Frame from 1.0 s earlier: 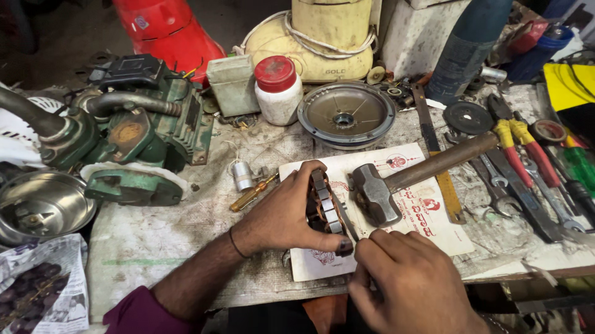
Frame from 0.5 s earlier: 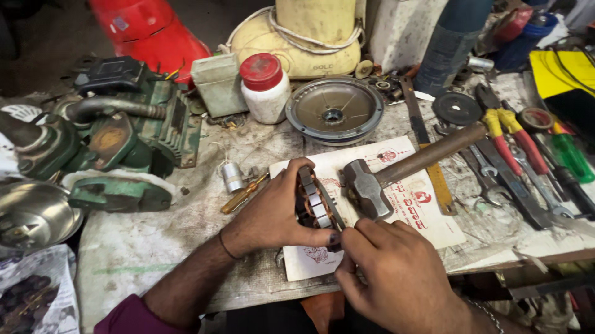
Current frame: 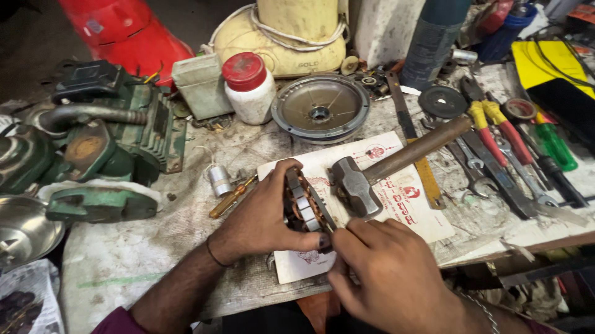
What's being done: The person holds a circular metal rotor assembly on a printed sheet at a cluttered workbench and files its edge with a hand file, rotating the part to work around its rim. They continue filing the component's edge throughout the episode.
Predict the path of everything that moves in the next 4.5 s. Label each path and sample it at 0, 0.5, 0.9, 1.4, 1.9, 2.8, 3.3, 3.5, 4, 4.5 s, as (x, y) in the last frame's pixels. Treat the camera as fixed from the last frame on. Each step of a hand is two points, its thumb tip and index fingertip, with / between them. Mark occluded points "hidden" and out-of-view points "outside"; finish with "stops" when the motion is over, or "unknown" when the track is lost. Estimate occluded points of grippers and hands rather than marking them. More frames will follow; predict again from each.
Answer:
circular metal rotor with copper windings: (303, 204) (300, 204) (300, 202) (299, 209) (299, 209) (304, 210) (301, 218) (297, 217) (294, 213) (290, 217)
thin metal hand file: (321, 206) (319, 209) (322, 204) (322, 216) (327, 217) (330, 216) (325, 217) (325, 217) (325, 225) (314, 225)
left hand: (322, 242)/(298, 161) (314, 243)/(296, 161) (313, 239)/(297, 158) (314, 248)/(296, 164) (315, 247)/(297, 164) (318, 248)/(297, 168) (312, 268)/(292, 154) (312, 258)/(294, 156) (310, 260)/(291, 169) (305, 264)/(288, 168)
right hand: (339, 272)/(347, 254) (332, 278)/(337, 251) (338, 273)/(344, 253) (339, 287)/(346, 267) (337, 284)/(342, 263) (337, 279)/(345, 262) (335, 284)/(345, 263) (342, 278)/(353, 269) (344, 283)/(353, 273) (323, 282)/(336, 275)

